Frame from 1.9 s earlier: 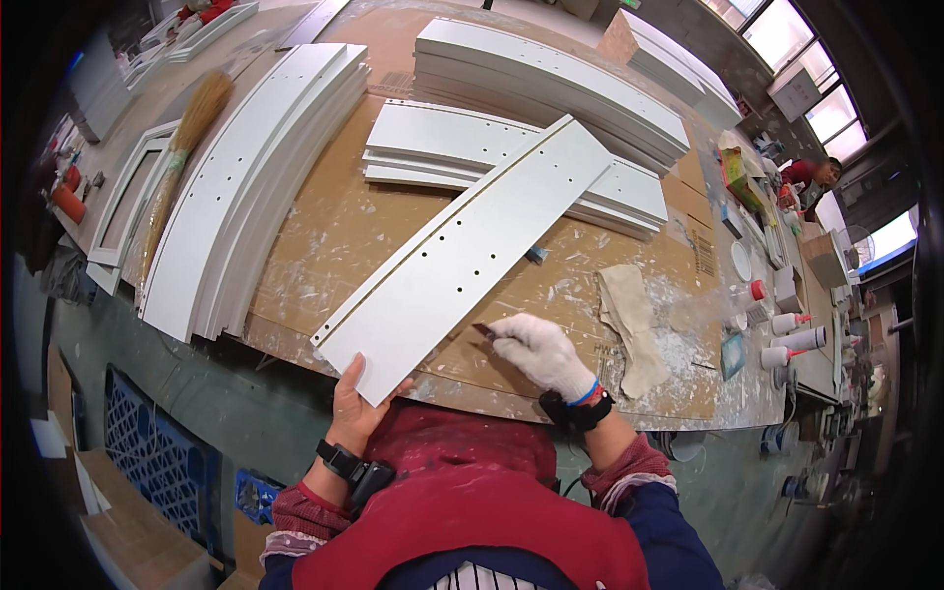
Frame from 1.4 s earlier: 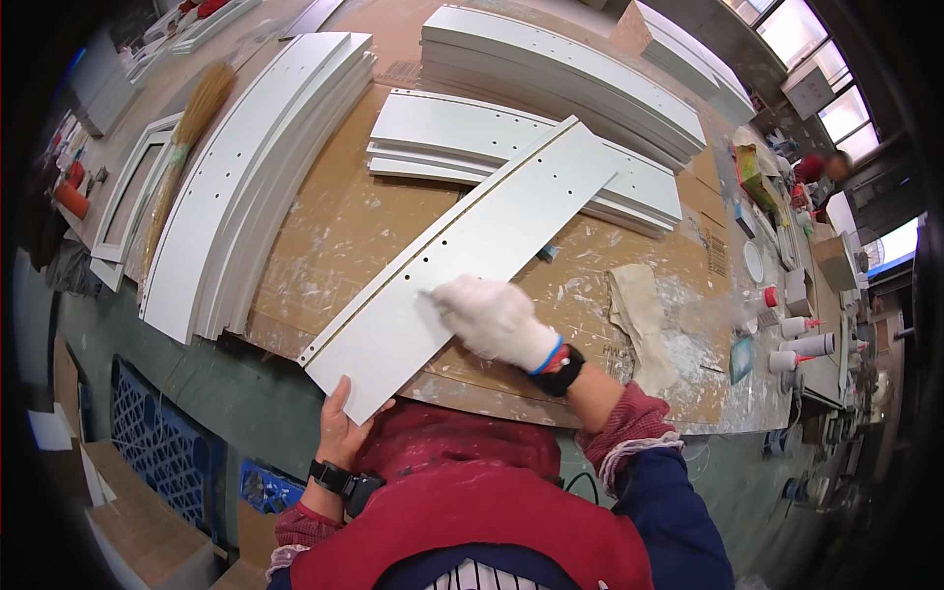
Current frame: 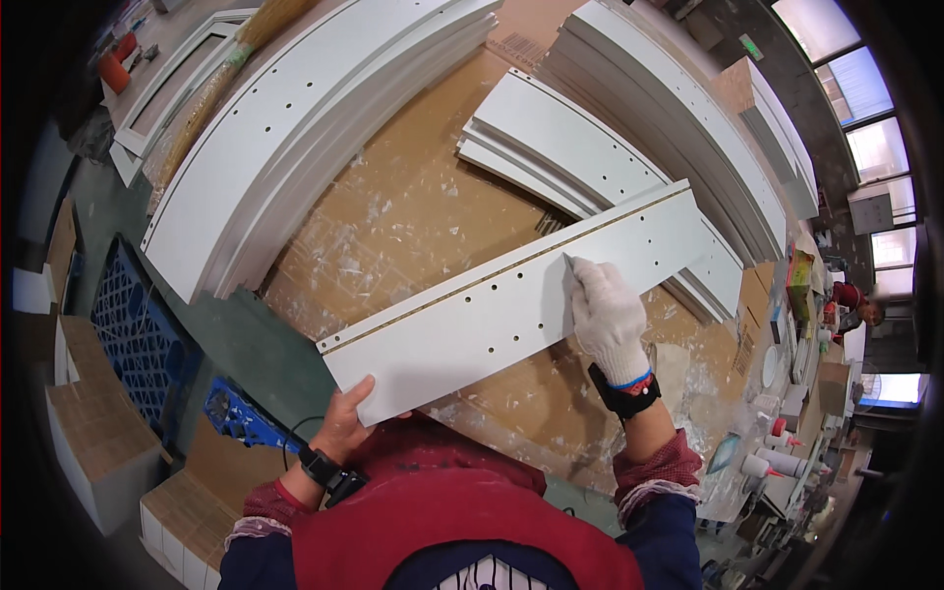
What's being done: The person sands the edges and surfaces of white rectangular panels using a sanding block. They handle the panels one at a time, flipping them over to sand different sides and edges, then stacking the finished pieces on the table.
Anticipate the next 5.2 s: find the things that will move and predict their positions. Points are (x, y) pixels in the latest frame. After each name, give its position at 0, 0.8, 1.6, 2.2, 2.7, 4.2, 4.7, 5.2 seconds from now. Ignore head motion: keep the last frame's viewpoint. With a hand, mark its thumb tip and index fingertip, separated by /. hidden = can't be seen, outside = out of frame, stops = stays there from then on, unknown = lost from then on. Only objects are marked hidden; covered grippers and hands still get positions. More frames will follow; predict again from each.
white rectangular panel with groove and holes: (519, 299) (514, 302) (513, 309) (496, 317) (506, 306) (508, 282) (506, 279) (500, 281)
thin metal scraper blade: (569, 263) (613, 216) (575, 230) (634, 206) (694, 196) (699, 250) (713, 256) (693, 247)
left hand: (371, 377)/(384, 358) (370, 378)/(383, 358) (366, 388)/(371, 365) (350, 392)/(354, 370) (342, 389)/(351, 370) (338, 376)/(354, 363) stops
right hand: (585, 282)/(581, 262) (619, 225)/(617, 217) (584, 241)/(583, 232) (659, 209)/(655, 201) (701, 204)/(702, 202) (703, 264)/(702, 256) (711, 260)/(712, 257) (693, 262)/(692, 259)

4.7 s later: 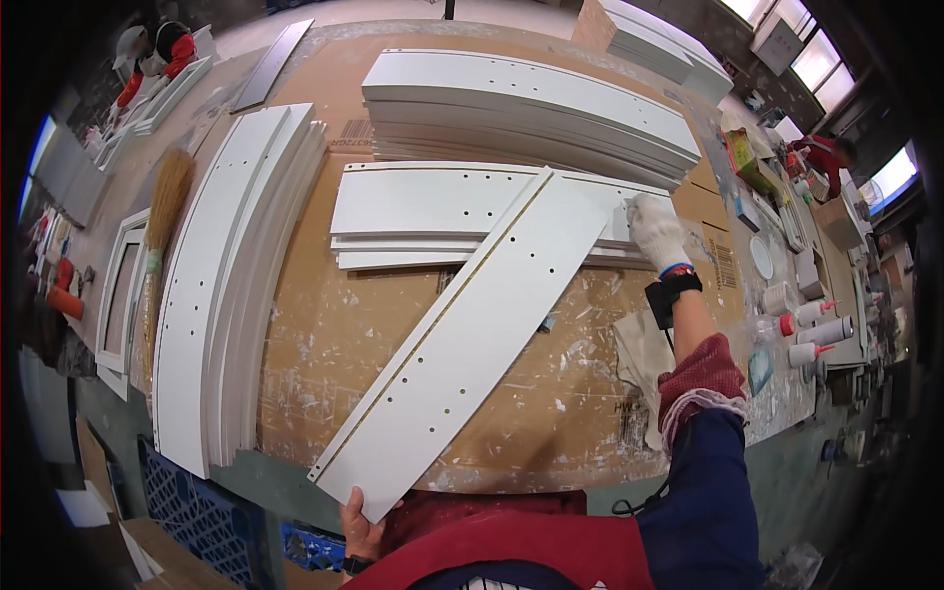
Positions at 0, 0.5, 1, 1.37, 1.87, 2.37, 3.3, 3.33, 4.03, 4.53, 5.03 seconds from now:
white rectangular panel with groove and holes: (453, 339) (450, 343) (453, 346) (453, 352) (457, 353) (441, 343) (442, 340) (446, 340) (435, 345) (433, 345) (440, 350)
thin metal scraper blade: (628, 204) (598, 211) (630, 199) (494, 320) (512, 274) (542, 195) (493, 425) (508, 415) (551, 410) stops
small blue sanding block: (547, 322) (547, 322) (547, 322) (547, 322) (547, 322) (547, 322) (547, 322) (547, 322) (551, 325) (597, 292) (595, 239)
right hand: (627, 209)/(627, 205) (604, 227)/(601, 224) (627, 208)/(626, 201) (523, 322)/(517, 315) (533, 279)/(529, 270) (548, 220)/(539, 211) (499, 436)/(498, 424) (517, 421)/(517, 409) (555, 330)/(556, 316) (614, 291)/(600, 280) (601, 243)/(588, 229)

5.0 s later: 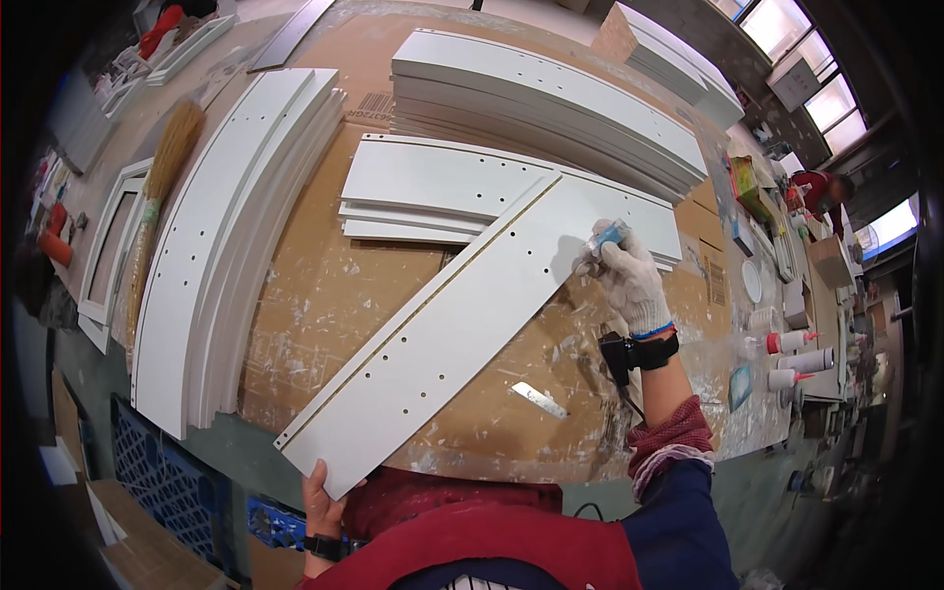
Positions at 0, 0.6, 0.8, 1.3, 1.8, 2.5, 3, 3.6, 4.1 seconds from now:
white rectangular panel with groove and holes: (434, 330) (438, 340) (439, 340) (439, 339) (436, 329) (233, 261) (183, 249) (175, 268) (174, 259)
small blue sanding block: (606, 237) (576, 154) (576, 150) (592, 149) (665, 254) (636, 314) (619, 316) (614, 318) (589, 324)
left hand: (318, 458)/(328, 440) (317, 462)/(325, 444) (318, 464)/(326, 446) (317, 464)/(328, 445) (315, 471)/(325, 442) (179, 438)/(191, 403) (143, 375)/(153, 352) (144, 408)/(175, 410) (146, 390)/(163, 382)
right hand: (610, 242)/(598, 228) (569, 164)/(575, 160) (568, 163)/(577, 158) (580, 159)/(593, 153) (656, 253)/(657, 250) (629, 307)/(629, 301) (609, 313)/(609, 312) (605, 315)/(605, 314) (587, 322)/(583, 320)

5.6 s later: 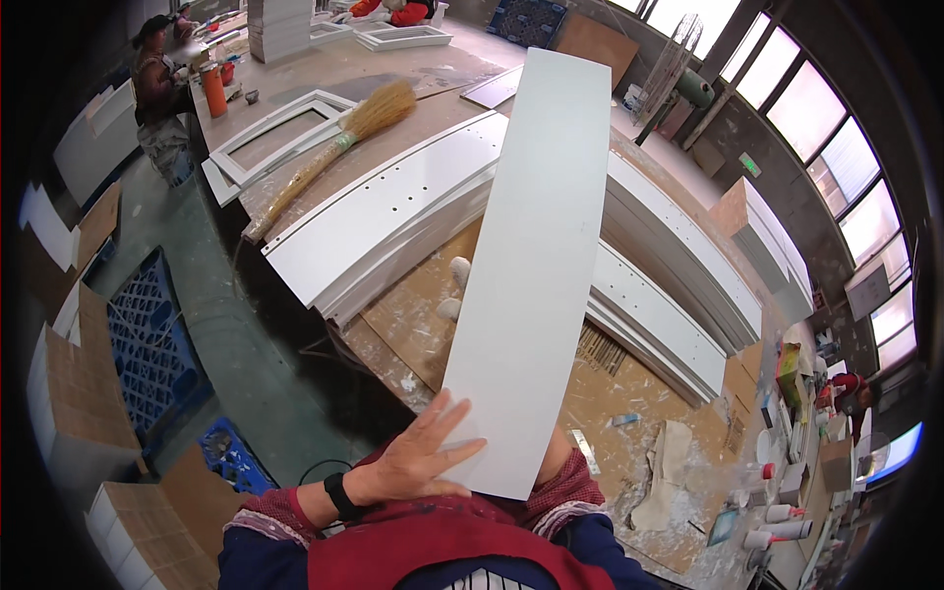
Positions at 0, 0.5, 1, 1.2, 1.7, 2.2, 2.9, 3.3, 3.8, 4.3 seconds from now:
white rectangular panel with groove and holes: (534, 273) (439, 276) (394, 298) (391, 298) (412, 300) (420, 299) stops
thin metal scraper blade: (586, 451) (586, 451) (586, 451) (582, 443) (579, 444) (581, 445) (499, 302) (450, 235) (461, 283) (455, 321)
left hand: (469, 477)/(478, 432) (400, 453)/(402, 419) (379, 443)/(377, 412) (386, 442)/(385, 413) (412, 444)/(420, 432) (420, 447)/(430, 429) (421, 463)/(432, 434) (427, 474)/(434, 445) (428, 472)/(442, 452) (428, 480)/(434, 448)
right hand: (542, 288)/(496, 254) (447, 328)/(440, 308) (611, 440)/(610, 432) (594, 460)/(608, 446) (585, 461)/(590, 456) (588, 463)/(592, 460) (525, 309)/(517, 303) (489, 238)/(466, 227) (495, 276)/(477, 276) (489, 313)/(475, 315)

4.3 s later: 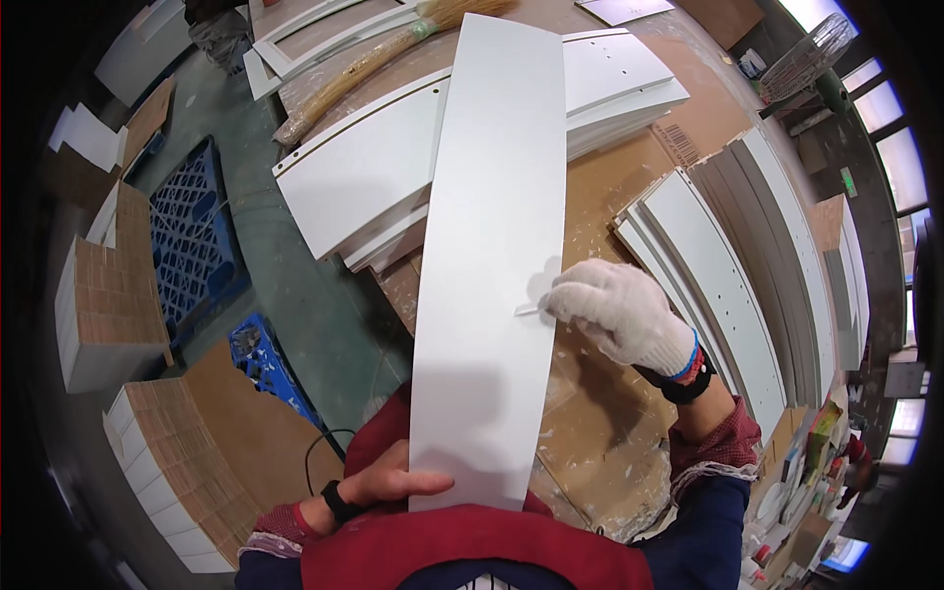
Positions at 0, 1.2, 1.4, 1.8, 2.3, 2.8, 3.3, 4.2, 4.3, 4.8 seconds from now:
white rectangular panel with groove and holes: (494, 248) (492, 251) (503, 251) (490, 267) (501, 269) (493, 275) (470, 257) (481, 240) (479, 239) (486, 242)
thin metal scraper blade: (531, 310) (488, 296) (481, 425) (447, 189) (526, 211) (467, 253) (412, 293) (597, 54) (590, 48) (596, 65)
left hand: (447, 485)/(465, 434) (450, 479)/(469, 445) (454, 475)/(478, 442) (450, 476)/(465, 424) (441, 415)/(473, 412) (437, 413)/(471, 408) (392, 438)/(408, 421) (391, 465)/(406, 450) (393, 460)/(408, 446) (396, 460)/(410, 443)
right hand: (579, 307)/(560, 308) (534, 304)/(515, 297) (524, 422)/(510, 415) (463, 197)/(483, 191) (547, 210)/(552, 200) (538, 513)/(527, 508) (440, 299)/(439, 287) (597, 59)/(602, 59) (593, 59)/(597, 58) (594, 74)/(599, 72)

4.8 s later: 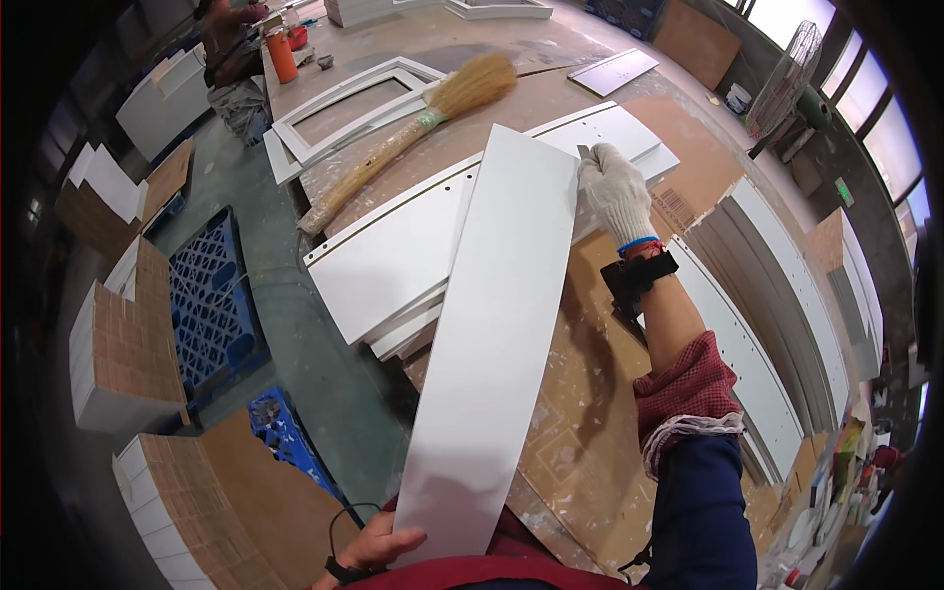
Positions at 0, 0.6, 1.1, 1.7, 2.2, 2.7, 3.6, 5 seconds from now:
white rectangular panel with groove and holes: (497, 327) (496, 327) (489, 328) (493, 329) (385, 317) (256, 268) (271, 190) (284, 192)
thin metal scraper blade: (584, 153) (516, 237) (582, 156) (602, 285) (592, 368) stops
left hand: (420, 529)/(433, 514) (420, 528)/(433, 518) (421, 529)/(432, 513) (421, 530)/(430, 516) (378, 538)/(383, 511) (286, 487)/(294, 454) (263, 318)/(286, 299) (268, 310)/(290, 294)
right hand: (584, 160)/(588, 156) (545, 254)/(541, 250) (598, 172)/(593, 165) (610, 292)/(616, 301) (609, 194)/(632, 158) (587, 142)/(609, 131) (481, 278)/(472, 216) (643, 132)/(645, 123)

